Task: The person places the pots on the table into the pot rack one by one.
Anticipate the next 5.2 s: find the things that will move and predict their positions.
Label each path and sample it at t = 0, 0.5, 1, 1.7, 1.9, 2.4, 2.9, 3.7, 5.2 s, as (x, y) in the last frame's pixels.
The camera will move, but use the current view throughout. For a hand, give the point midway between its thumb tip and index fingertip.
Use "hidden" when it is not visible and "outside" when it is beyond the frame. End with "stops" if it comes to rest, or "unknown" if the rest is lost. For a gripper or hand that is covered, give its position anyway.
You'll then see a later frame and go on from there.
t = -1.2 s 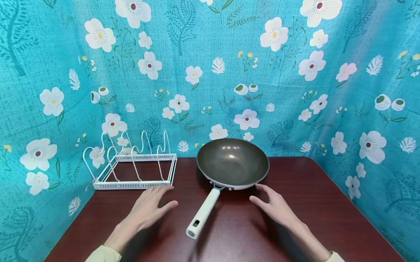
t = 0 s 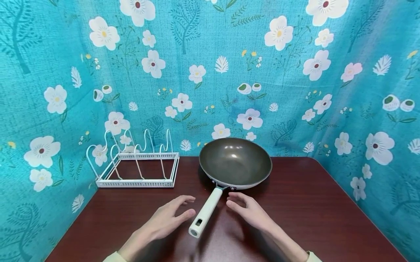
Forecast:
left hand: (198, 206) (202, 207) (204, 207) (209, 214) (210, 218) (214, 228) (211, 225) stops
right hand: (231, 199) (225, 199) (218, 199) (211, 200) (211, 203) (211, 205) (208, 203) (209, 200) (207, 199)

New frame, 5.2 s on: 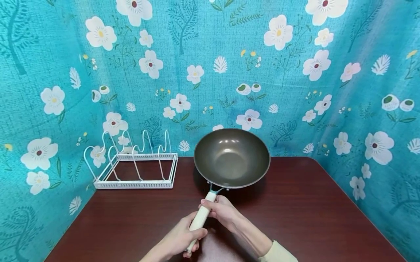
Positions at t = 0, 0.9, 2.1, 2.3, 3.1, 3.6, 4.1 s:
white wok with dark interior and long handle: (231, 161) (220, 145) (196, 120) (191, 117) (175, 101) (151, 94) (139, 99)
left hand: (210, 226) (206, 215) (188, 199) (184, 197) (174, 195) (159, 195) (150, 194)
right hand: (205, 202) (197, 195) (182, 184) (180, 184) (169, 177) (153, 180) (142, 180)

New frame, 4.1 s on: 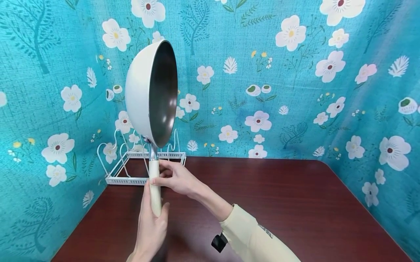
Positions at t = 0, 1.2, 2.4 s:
white wok with dark interior and long handle: (152, 98) (155, 126) (162, 144)
left hand: (160, 191) (161, 205) (164, 210)
right hand: (153, 177) (155, 190) (157, 197)

